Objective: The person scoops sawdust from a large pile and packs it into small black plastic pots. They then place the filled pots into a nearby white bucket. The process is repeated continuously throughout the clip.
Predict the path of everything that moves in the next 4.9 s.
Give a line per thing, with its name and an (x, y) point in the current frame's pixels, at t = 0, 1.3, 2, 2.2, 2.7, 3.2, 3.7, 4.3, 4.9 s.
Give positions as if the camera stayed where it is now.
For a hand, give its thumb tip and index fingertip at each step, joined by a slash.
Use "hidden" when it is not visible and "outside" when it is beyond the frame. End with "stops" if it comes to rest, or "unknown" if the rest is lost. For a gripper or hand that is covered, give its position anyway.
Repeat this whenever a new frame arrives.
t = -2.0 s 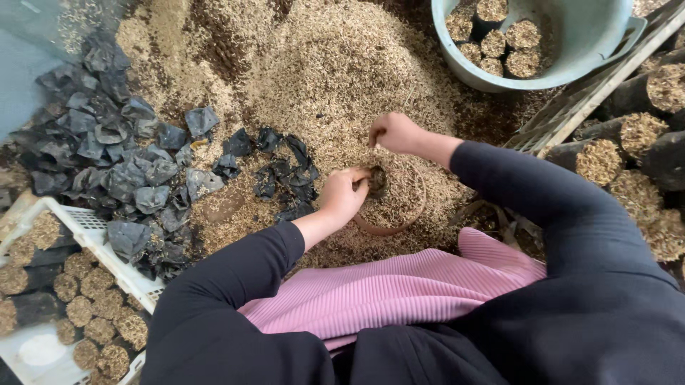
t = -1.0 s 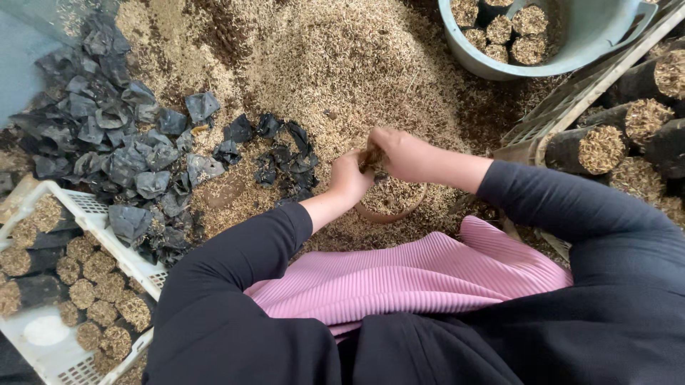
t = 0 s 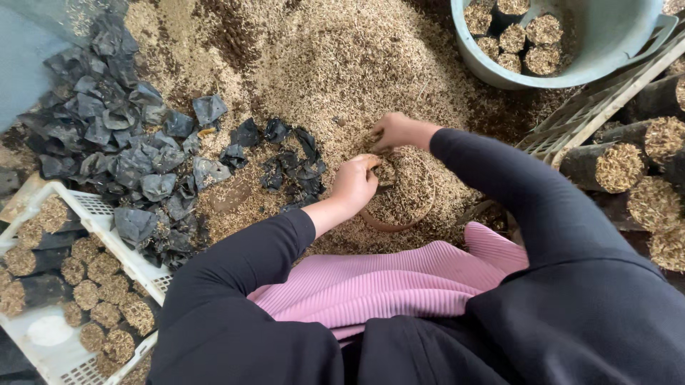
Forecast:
small black plastic pot: (382, 173) (376, 180) (368, 179) (369, 178) (379, 181) (367, 183) (376, 181) stops
left hand: (370, 174)/(379, 161) (365, 176)/(368, 172) (368, 187)/(369, 174) (365, 184)/(368, 173) (367, 185)/(367, 164) (367, 190)/(368, 171) (368, 190)/(362, 167) (365, 199)/(371, 196) (370, 189)/(367, 183)
right hand: (371, 151)/(371, 142) (411, 192)/(396, 176) (384, 190)/(376, 187) (384, 183)/(375, 180) (403, 188)/(399, 181) (379, 191)/(374, 190) (404, 197)/(389, 173) (375, 188)/(371, 180) (397, 179)/(380, 163)

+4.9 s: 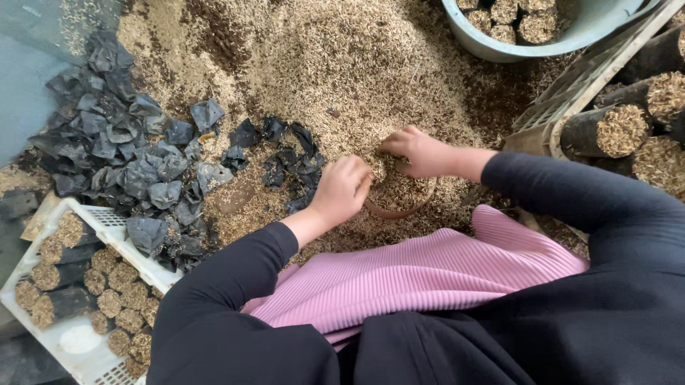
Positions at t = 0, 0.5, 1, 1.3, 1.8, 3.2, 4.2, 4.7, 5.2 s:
small black plastic pot: (377, 169) (373, 182) (366, 180) (366, 179) (367, 178) (375, 168) (578, 5) (559, 13) (559, 13)
left hand: (370, 177)/(367, 172) (365, 179)/(365, 189) (364, 182)/(370, 190) (361, 182)/(369, 187) (365, 181)/(369, 186) (365, 166)/(365, 157) (331, 200)/(341, 211) (279, 213)/(289, 210) (233, 222)/(230, 233)
right hand: (398, 166)/(379, 151) (404, 195)/(390, 189) (375, 180)/(368, 178) (380, 173)/(362, 175) (377, 168)/(368, 174) (375, 164)/(383, 171) (601, 8)/(597, 6) unknown

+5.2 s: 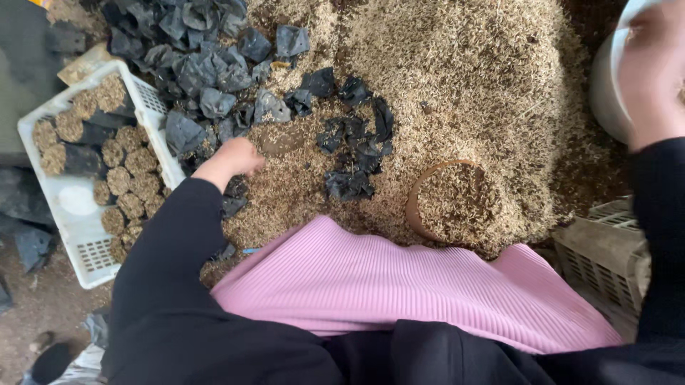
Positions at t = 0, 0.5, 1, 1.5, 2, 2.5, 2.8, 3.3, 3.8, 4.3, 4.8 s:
small black plastic pot: (364, 157) (364, 157) (351, 159) (349, 161) (397, 116) (462, 105) (472, 124) (464, 104) (444, 90) (444, 96) (441, 105)
crumpled black plastic pot: (348, 185) (342, 189) (330, 186) (330, 187) (364, 226) stops
left hand: (264, 159)/(256, 168) (330, 182)/(330, 178) (313, 177)/(307, 173) (318, 176)/(331, 168) (378, 104)/(392, 92) (458, 89)/(447, 84) (473, 106)/(468, 92) (452, 87)/(440, 85) (435, 80)/(435, 76) (434, 89)/(427, 82) (427, 112)/(429, 108)
right hand: (638, 46)/(624, 28) (364, 178)/(352, 165) (361, 187)/(341, 169) (366, 168)/(357, 161) (411, 124)/(414, 98) (487, 87)/(498, 77) (483, 117)/(482, 109) (485, 99)/(484, 91) (461, 105)/(468, 91) (454, 99)/(467, 78) (457, 103)/(459, 96)

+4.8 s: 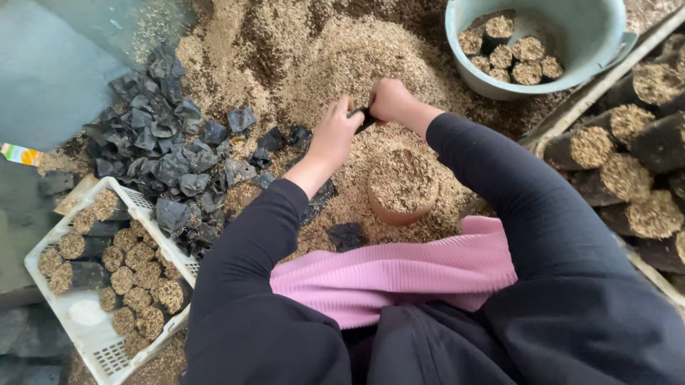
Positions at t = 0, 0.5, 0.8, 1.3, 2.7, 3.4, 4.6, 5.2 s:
small black plastic pot: (362, 118) (329, 134) (344, 147) (386, 165) (394, 166) (383, 172) (390, 166) (381, 173)
left hand: (352, 124)/(353, 121) (318, 134)/(325, 122) (333, 142)/(339, 136) (380, 163)/(380, 157) (382, 169)/(390, 156) (378, 175)/(383, 160) (382, 172)/(385, 158) (381, 177)/(382, 167)
right hand: (374, 115)/(375, 110) (351, 160)/(353, 140) (353, 181)/(347, 158) (379, 124)/(373, 123) (397, 145)/(398, 141) (399, 181)/(396, 177) (393, 145)/(386, 138) (403, 175)/(398, 171)

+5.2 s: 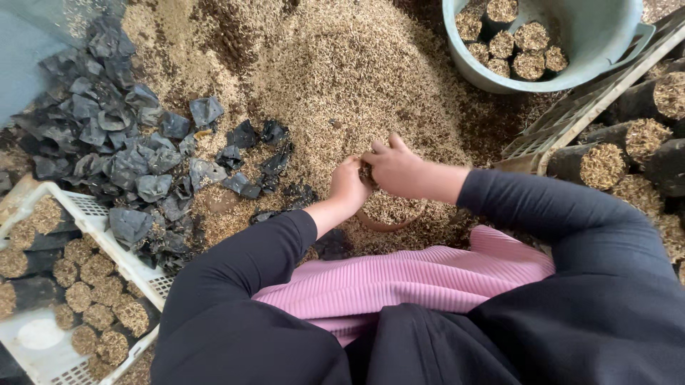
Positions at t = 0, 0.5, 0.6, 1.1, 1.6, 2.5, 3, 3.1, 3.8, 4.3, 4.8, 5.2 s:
left hand: (367, 179)/(368, 167) (360, 178)/(366, 162) (363, 176)/(368, 157) (368, 174)/(370, 161) (366, 180)/(365, 161) (356, 169)/(352, 168) (358, 175)/(353, 173) (358, 177)/(349, 174) (358, 179)/(358, 181) (358, 183)/(367, 186) (360, 163)/(359, 156) (356, 178)/(350, 179)
right hand: (391, 178)/(386, 173) (370, 146)/(366, 125) (373, 145)/(365, 132) (376, 172)/(367, 166) (372, 171)/(364, 167) (377, 170)/(372, 159) (386, 164)/(374, 162) (390, 170)/(389, 161) (381, 165)/(379, 157) (372, 172)/(363, 177) (397, 215)/(376, 198) (407, 210)/(388, 188)

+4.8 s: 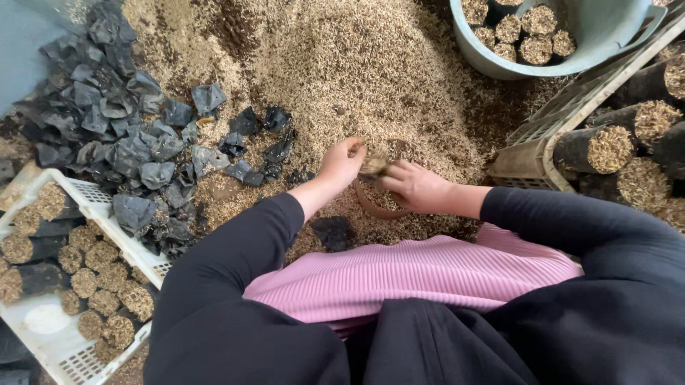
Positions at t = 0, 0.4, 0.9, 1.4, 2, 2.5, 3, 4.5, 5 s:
small black plastic pot: (372, 166) (373, 164) (377, 164) (366, 176) (366, 178) (369, 172) (367, 172) (367, 183) (365, 180)
left hand: (363, 151)/(362, 144) (359, 166)/(353, 167) (370, 166)/(367, 173) (363, 179)/(366, 182) (364, 181)/(369, 186) (364, 174)/(354, 165) (361, 168)/(359, 176) (366, 177)/(375, 188) (360, 173)/(370, 182)
right hand: (400, 203)/(380, 186) (410, 198)/(391, 176) (394, 157)/(386, 150) (386, 178)/(372, 175) (383, 189)/(378, 183) (372, 132)/(367, 129) (375, 148)/(367, 141) (371, 175)/(364, 172) (373, 174)/(364, 172)

